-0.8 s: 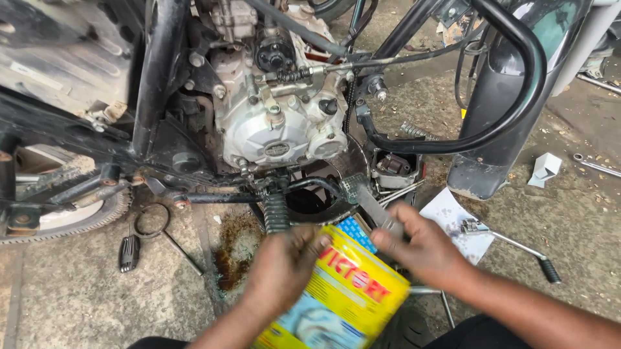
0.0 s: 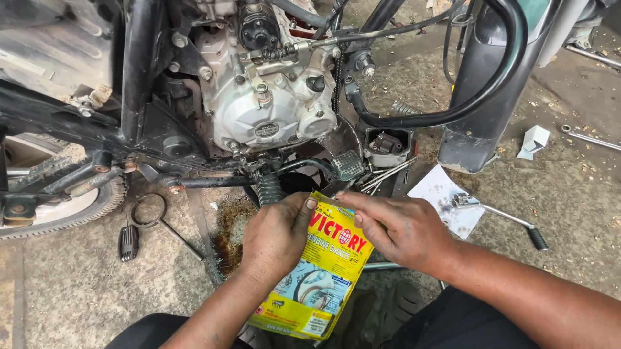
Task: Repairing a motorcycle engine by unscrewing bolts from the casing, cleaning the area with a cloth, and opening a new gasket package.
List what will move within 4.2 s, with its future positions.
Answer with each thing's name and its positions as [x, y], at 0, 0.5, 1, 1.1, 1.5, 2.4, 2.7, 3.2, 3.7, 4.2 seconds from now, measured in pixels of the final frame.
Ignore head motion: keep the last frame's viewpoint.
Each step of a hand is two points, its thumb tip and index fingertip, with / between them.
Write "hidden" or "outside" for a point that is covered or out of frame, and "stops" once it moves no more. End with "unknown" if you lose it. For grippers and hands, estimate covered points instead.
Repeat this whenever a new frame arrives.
yellow Victory gasket package: [312, 269] [302, 263] [303, 264] [298, 261] [285, 253] [350, 241] [350, 239] [370, 227] [365, 254] [352, 240]
flat steel blade: hidden hidden hidden hidden [396, 212] [376, 188] [370, 195] [399, 176] [375, 195] [368, 193]
yellow strip of packaging: hidden hidden hidden hidden hidden hidden [341, 171] [292, 175] hidden hidden
left hand: [312, 203]/[313, 200] [305, 198]/[303, 200] [305, 192]/[305, 198] [290, 184]/[292, 188] [257, 179]/[264, 179] [234, 177]/[243, 181] [296, 201]/[300, 214] [222, 202]/[238, 204] [323, 225]/[319, 208] [322, 239]/[324, 230]
right hand: [356, 219]/[344, 197] [350, 222]/[338, 201] [349, 228]/[324, 191] [367, 231]/[350, 208] [397, 214]/[375, 192] [383, 218]/[374, 208] [382, 221]/[371, 208] [412, 203]/[404, 191] [396, 213]/[386, 213] [388, 206]/[373, 213]

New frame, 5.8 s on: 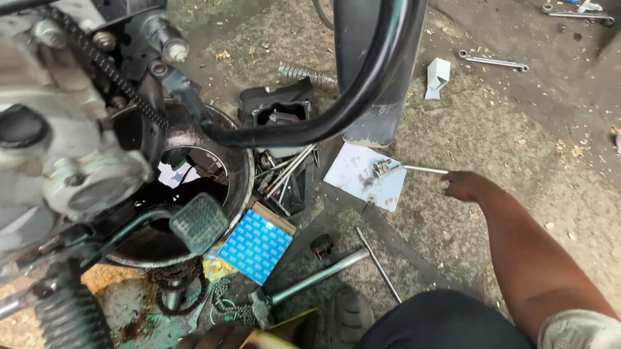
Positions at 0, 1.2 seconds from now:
yellow Victory gasket package: [281, 332] [309, 259]
chrome kick-start lever with black rubber grip: [423, 170] [446, 164]
left hand: [252, 329]/[250, 317] [315, 285]/[309, 272]
right hand: [441, 190]/[441, 177] [490, 178]/[481, 174]

